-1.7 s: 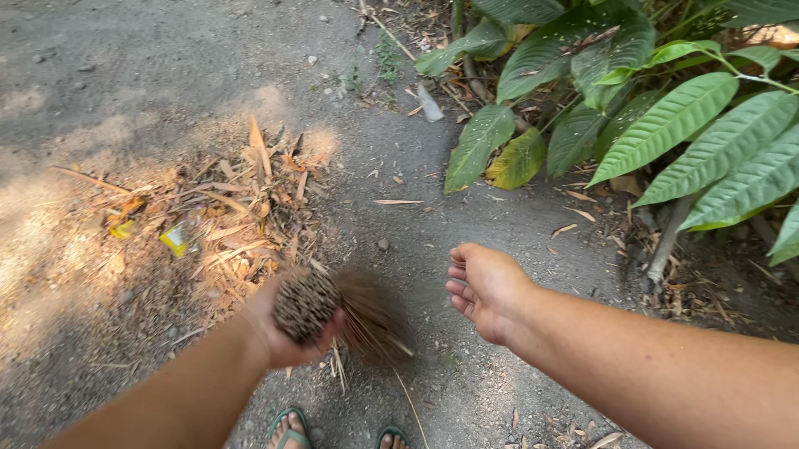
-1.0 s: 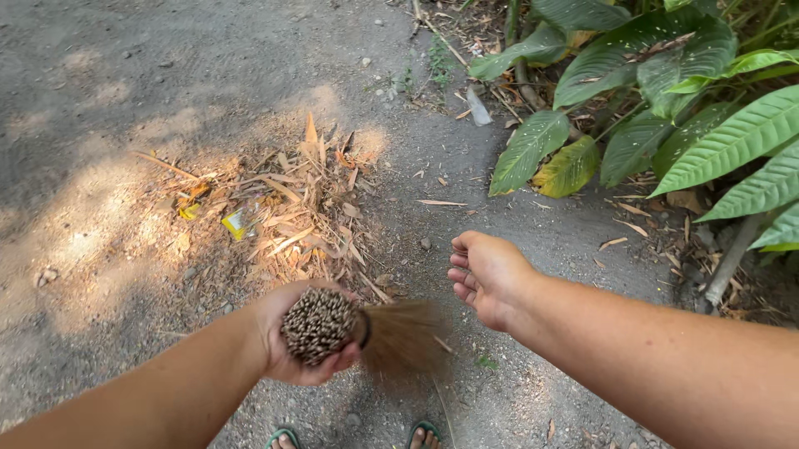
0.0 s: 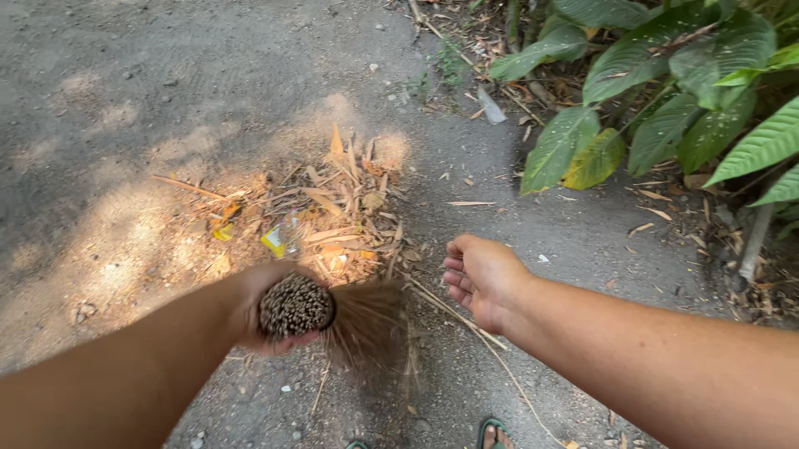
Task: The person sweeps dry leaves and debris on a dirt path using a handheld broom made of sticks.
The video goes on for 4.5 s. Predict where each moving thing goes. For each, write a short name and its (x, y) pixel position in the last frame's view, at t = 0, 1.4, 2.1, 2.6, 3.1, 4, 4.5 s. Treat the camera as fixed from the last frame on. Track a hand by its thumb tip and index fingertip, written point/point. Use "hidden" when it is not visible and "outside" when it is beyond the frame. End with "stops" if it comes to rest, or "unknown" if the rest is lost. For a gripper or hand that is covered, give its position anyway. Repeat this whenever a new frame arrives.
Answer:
stick broom: (332, 312) (140, 297) (216, 240) (152, 230) (48, 192) (57, 219) (143, 214)
pile of dry leaves: (335, 218) (254, 186) (291, 163) (271, 162) (178, 119) (206, 143) (217, 146)
left hand: (322, 280)/(324, 305) (125, 303)/(151, 312) (216, 236)/(221, 257) (156, 225)/(161, 249) (15, 189)/(20, 221) (12, 258)/(10, 270) (129, 255)/(127, 261)
right hand: (453, 248)/(452, 253) (191, 284)/(199, 294) (310, 184)/(311, 196) (305, 167)/(306, 177) (204, 157)/(205, 164) (206, 151)/(204, 158) (214, 155)/(211, 164)

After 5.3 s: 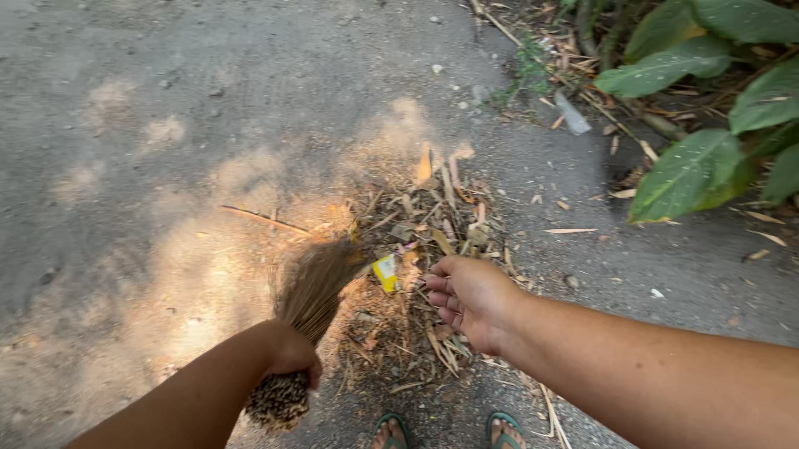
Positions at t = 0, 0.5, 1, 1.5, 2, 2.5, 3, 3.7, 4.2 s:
stick broom: (303, 322) (238, 321) (330, 316) (208, 248) (300, 232) (245, 174) (264, 168) (265, 184) (212, 253)
pile of dry leaves: (418, 262) (424, 261) (440, 258) (416, 247) stops
left hand: (314, 386)/(295, 380) (266, 360)/(248, 366) (329, 367)/(311, 370) (209, 279)/(191, 287) (321, 234)/(304, 244) (184, 151)/(221, 149) (240, 144)/(250, 174) (259, 148)/(262, 174) (179, 148)/(223, 188)
right hand: (440, 269)/(433, 275) (438, 265)/(430, 274) (464, 250)/(458, 254) (420, 215)/(416, 222) (449, 229)/(444, 234) (440, 173)/(431, 178) (464, 159)/(456, 163) (470, 114)/(465, 125) (425, 144)/(416, 143)

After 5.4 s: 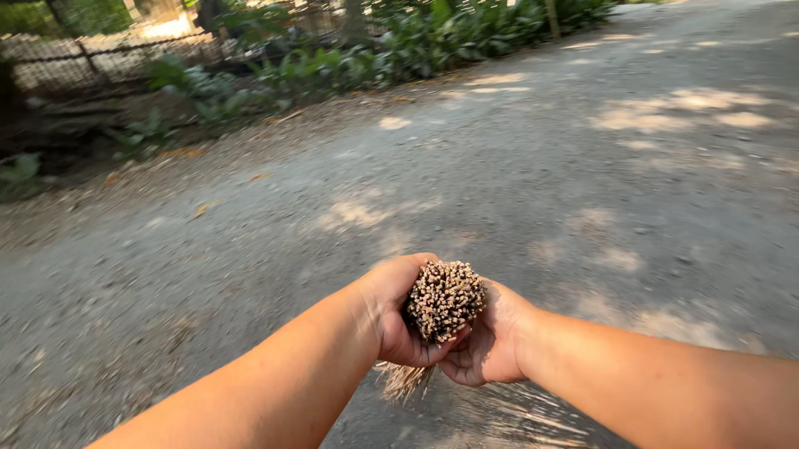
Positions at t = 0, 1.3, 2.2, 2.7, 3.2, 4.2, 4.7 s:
stick broom: (434, 318) (286, 195) (215, 118) (217, 91) (225, 97) (241, 70) (211, 90)
left hand: (448, 265)/(462, 284) (280, 167)/(295, 180) (211, 96)/(214, 102) (211, 70)/(215, 74) (224, 84)/(226, 87) (230, 54)/(237, 55) (214, 76)/(219, 79)
right hand: (449, 276)/(431, 303) (278, 178)/(283, 189) (213, 107)/(209, 114) (216, 91)/(211, 97) (221, 94)/(214, 96) (247, 78)/(243, 80) (226, 87)/(226, 90)

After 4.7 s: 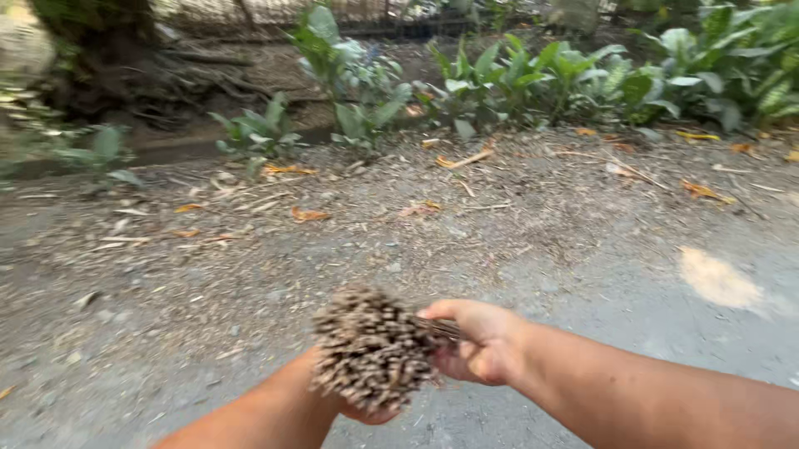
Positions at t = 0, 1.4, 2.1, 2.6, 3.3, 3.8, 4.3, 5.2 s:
stick broom: (381, 347) (625, 152) (691, 125) outside outside outside outside outside
left hand: (409, 298)/(428, 335) (619, 136)/(613, 150) (720, 97)/(699, 121) outside outside outside outside outside
right hand: (432, 314)/(428, 321) (672, 132)/(658, 136) (725, 114)/(720, 122) outside outside outside outside outside

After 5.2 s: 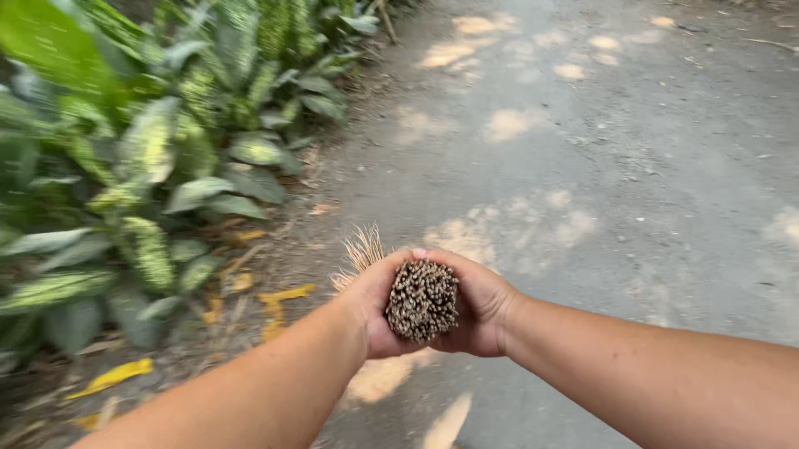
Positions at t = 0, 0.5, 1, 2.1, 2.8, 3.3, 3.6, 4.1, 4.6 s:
stick broom: (416, 297) (438, 271) (414, 271) (385, 242) (219, 274) (335, 157) (300, 196) (298, 167) (256, 168)
left hand: (419, 252)/(439, 266) (412, 241)/(423, 240) (389, 236)/(404, 243) (374, 217)/(387, 220) (175, 249)/(193, 237) (320, 132)/(334, 132) (270, 187)/(286, 181) (283, 148)/(298, 149) (225, 160)/(241, 160)
right hand: (418, 248)/(406, 274) (513, 221)/(510, 241) (450, 241)/(449, 258) (404, 218)/(408, 233) (337, 211)/(345, 226) (354, 145)/(348, 169) (352, 143)/(356, 164) (312, 155)/(316, 175) (335, 151)/(337, 168)

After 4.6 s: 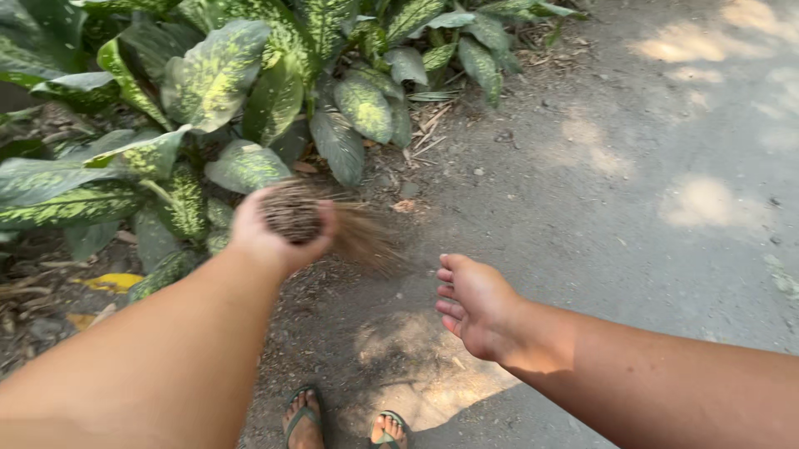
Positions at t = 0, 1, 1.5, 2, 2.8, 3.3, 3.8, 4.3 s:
stick broom: (318, 222) (175, 313) (244, 313) outside outside outside (25, 282) outside
long yellow leaf: (110, 283) (110, 283) (110, 283) (110, 283) (52, 348) (82, 297) stops
left hand: (277, 195)/(302, 198) (92, 310)/(127, 287) (199, 275)/(226, 271) outside outside outside outside outside
right hand: (445, 260)/(435, 274) (384, 250)/(379, 267) (317, 237)/(313, 254) (218, 284)/(221, 303) (123, 303)/(140, 317) (38, 244)/(61, 264) (88, 177)/(108, 202) (66, 184)/(83, 209)

